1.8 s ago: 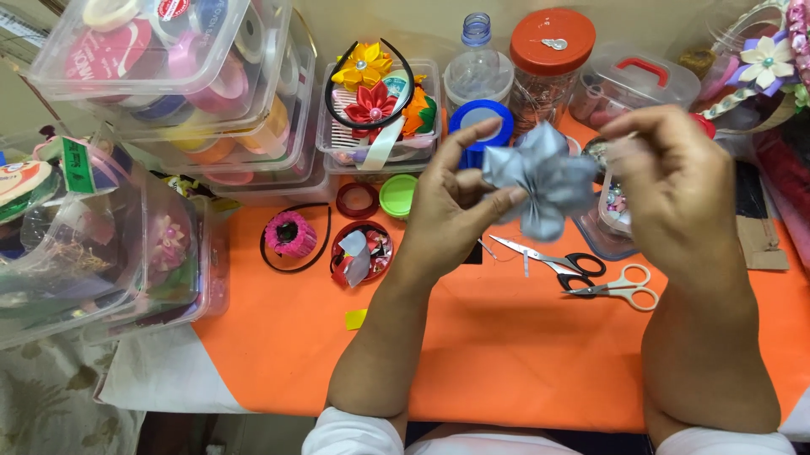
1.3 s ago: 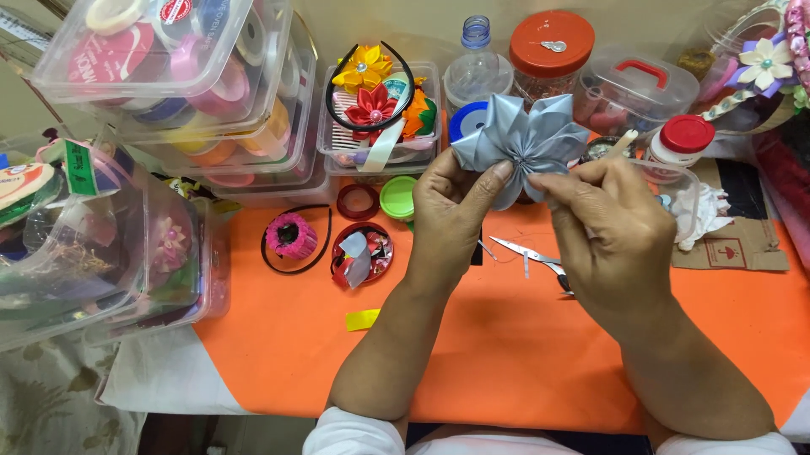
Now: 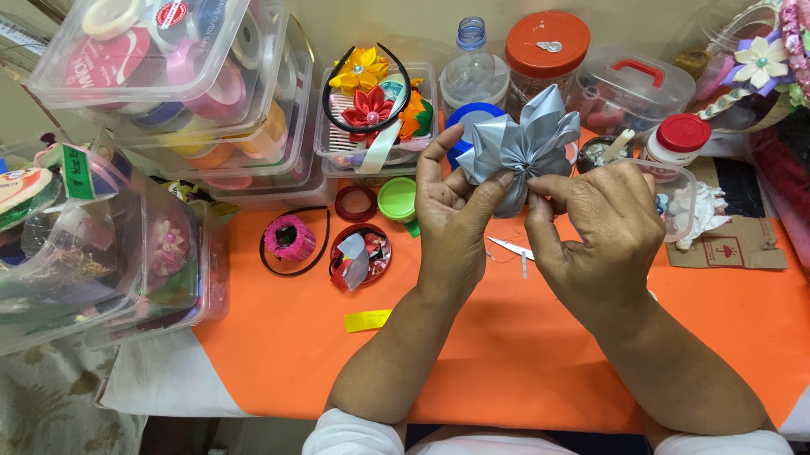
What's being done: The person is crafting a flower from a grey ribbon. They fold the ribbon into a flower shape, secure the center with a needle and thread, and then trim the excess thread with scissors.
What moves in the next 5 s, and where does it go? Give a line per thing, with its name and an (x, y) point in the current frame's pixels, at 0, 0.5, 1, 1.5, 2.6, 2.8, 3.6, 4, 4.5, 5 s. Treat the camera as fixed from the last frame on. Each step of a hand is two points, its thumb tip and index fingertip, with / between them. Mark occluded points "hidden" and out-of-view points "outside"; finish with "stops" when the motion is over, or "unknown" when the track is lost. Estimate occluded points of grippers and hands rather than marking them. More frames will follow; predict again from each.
left hand: (506, 178)/(462, 128) (499, 181)/(457, 132) (500, 181)/(463, 137) (504, 181)/(463, 132) (495, 163)/(477, 143) (497, 167)/(477, 147) (519, 183)/(501, 164) (518, 183)/(509, 167) (506, 181)/(497, 163) (513, 183)/(511, 172)
right hand: (544, 186)/(534, 193) (533, 179)/(530, 190) (533, 180)/(532, 188) (532, 176)/(531, 186) (532, 185)/(527, 195) (527, 186)/(530, 193) (541, 179)/(540, 180) (543, 176)/(543, 188) (544, 166)/(538, 178) (545, 167)/(540, 181)

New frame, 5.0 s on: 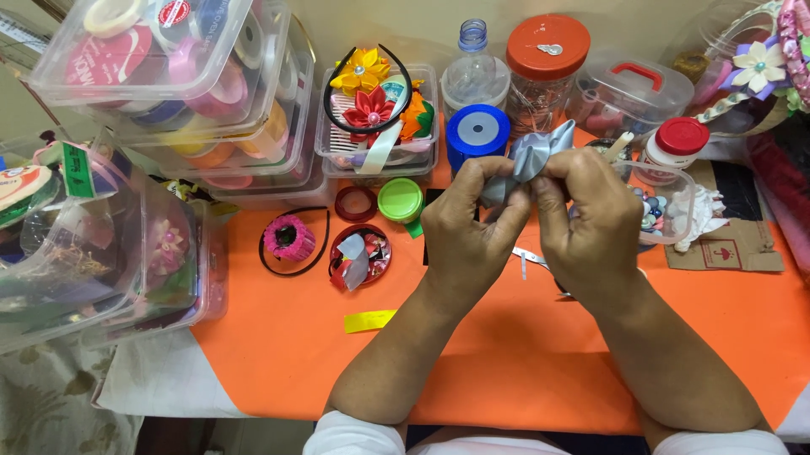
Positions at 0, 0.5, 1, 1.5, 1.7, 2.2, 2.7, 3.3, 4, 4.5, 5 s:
left hand: (514, 183)/(512, 173) (511, 177)/(497, 172) (511, 179)/(486, 137) (507, 182)/(495, 152) (503, 178)/(496, 155) (503, 177)/(492, 149) (494, 174)/(485, 149) (499, 176)/(491, 153) (498, 180)/(487, 158) (499, 179)/(487, 160) (501, 179)/(482, 153)
right hand: (546, 168)/(540, 182) (793, 178)/(769, 181) (786, 251)/(775, 226) (546, 196)/(535, 198) (546, 198)/(537, 200) (548, 201)/(533, 200) (551, 202)/(535, 200) (547, 200)/(532, 199) (539, 195)/(527, 199) (537, 190)/(528, 198) (535, 188)/(535, 197)

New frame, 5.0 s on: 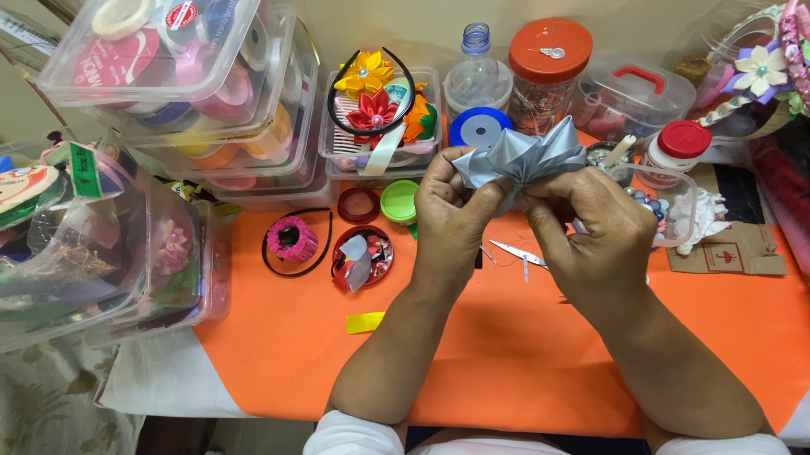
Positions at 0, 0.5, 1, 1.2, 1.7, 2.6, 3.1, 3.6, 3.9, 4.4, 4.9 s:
grey ribbon flower: (520, 161) (517, 161) (528, 166) (527, 164) (530, 170) (535, 175) (540, 169) (536, 153) (531, 150) stops
left hand: (503, 182)/(484, 156) (502, 185)/(480, 144) (517, 192)/(475, 139) (519, 193)/(477, 139) (526, 203)/(490, 141) (531, 201)/(494, 122) (526, 194)/(494, 122) (515, 165)/(471, 110) (507, 164)/(456, 110) (505, 175)/(461, 118) (505, 174)/(462, 120)
right hand: (536, 191)/(536, 200) (539, 192)/(536, 200) (543, 189)/(536, 187) (540, 186)/(537, 177) (539, 191)/(545, 198) (569, 164)/(570, 181) outside/(806, 220) (671, 191)/(682, 190) (557, 187)/(552, 184) (548, 193)/(539, 188) (552, 195)/(538, 186)

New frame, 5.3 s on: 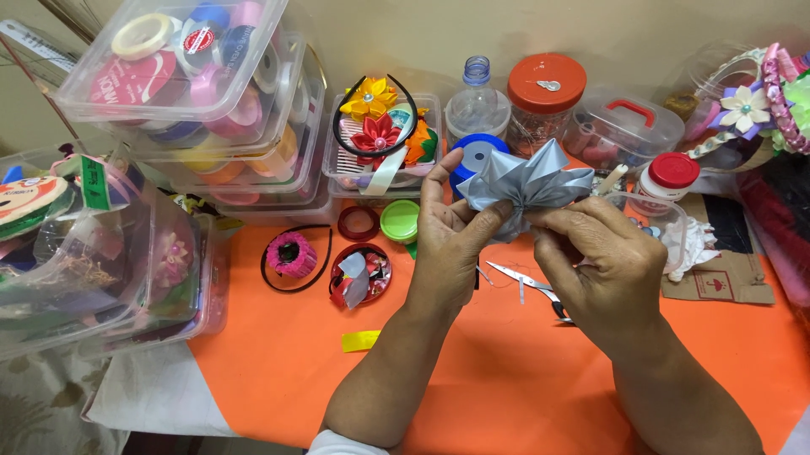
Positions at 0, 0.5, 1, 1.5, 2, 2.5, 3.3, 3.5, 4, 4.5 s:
grey ribbon flower: (523, 186) (520, 185) (517, 184) (514, 184) (525, 186) (535, 197) (516, 182) stops
left hand: (503, 205)/(461, 151) (499, 202)/(457, 151) (502, 204)/(454, 152) (503, 207)/(457, 155) (515, 212)/(443, 159) (517, 215)/(457, 150) (500, 201)/(442, 143) (495, 198)/(441, 145) (497, 203)/(445, 142) (503, 204)/(447, 147)
right hand: (546, 223)/(532, 220) (542, 221)/(531, 214) (537, 215)/(528, 215) (532, 204)/(534, 212) (529, 213)/(529, 207) (601, 224)/(589, 230) (581, 229)/(585, 231) (538, 215)/(533, 218) stops

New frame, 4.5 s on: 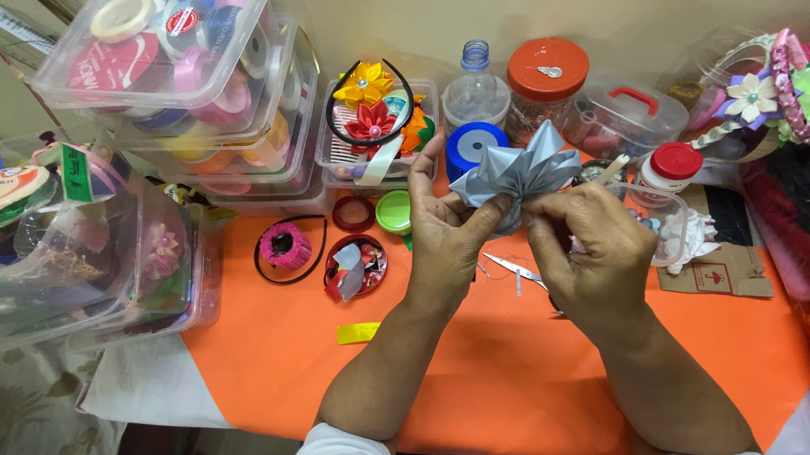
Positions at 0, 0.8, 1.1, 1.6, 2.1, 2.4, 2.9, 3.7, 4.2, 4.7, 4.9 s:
grey ribbon flower: (515, 176) (529, 178) (525, 179) (523, 179) (502, 166) (486, 169) (480, 204) (460, 200) stops
black-handled scissors: (524, 273) (524, 273) (524, 273) (524, 273) (524, 273) (524, 273) (524, 273) (531, 278) (541, 276) (504, 266) (506, 263)
left hand: (502, 197)/(445, 137) (521, 212)/(439, 137) (520, 211)/(448, 135) (509, 204)/(432, 129) (485, 188)/(406, 130) (483, 193)/(418, 152) (476, 219)/(417, 186) (453, 216)/(404, 191) (452, 217)/(388, 187) (460, 219)/(395, 187) (463, 219)/(396, 187)
right hand: (538, 208)/(531, 211) (531, 202)/(538, 201) (542, 201)/(544, 206) (684, 233)/(702, 229) (692, 231)/(691, 265) (580, 165)/(569, 159) (551, 173)/(553, 158) (573, 305)/(591, 304) (575, 308)/(565, 299) (526, 303)/(537, 294) (530, 299)/(539, 289)

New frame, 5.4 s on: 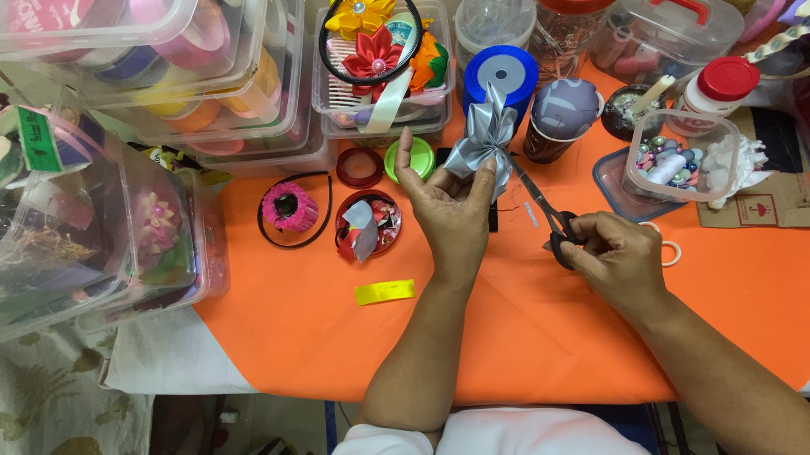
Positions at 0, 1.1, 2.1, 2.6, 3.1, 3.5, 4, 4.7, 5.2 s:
grey ribbon flower: (483, 139) (595, 163) (412, 64) (391, 49) (375, 38) (364, 34) stops
black-handled scissors: (547, 211) (556, 251) stops
left hand: (488, 162)/(410, 131) (519, 181)/(497, 141) (410, 68)/(371, 55) unknown
right hand: (568, 242)/(575, 237) (617, 162)/(635, 141) (571, 183)/(578, 165) (699, 130)/(716, 119) (659, 144)/(663, 141) (658, 146)/(661, 141) (652, 146)/(656, 141) (653, 137)/(656, 132) (582, 109)/(575, 105)

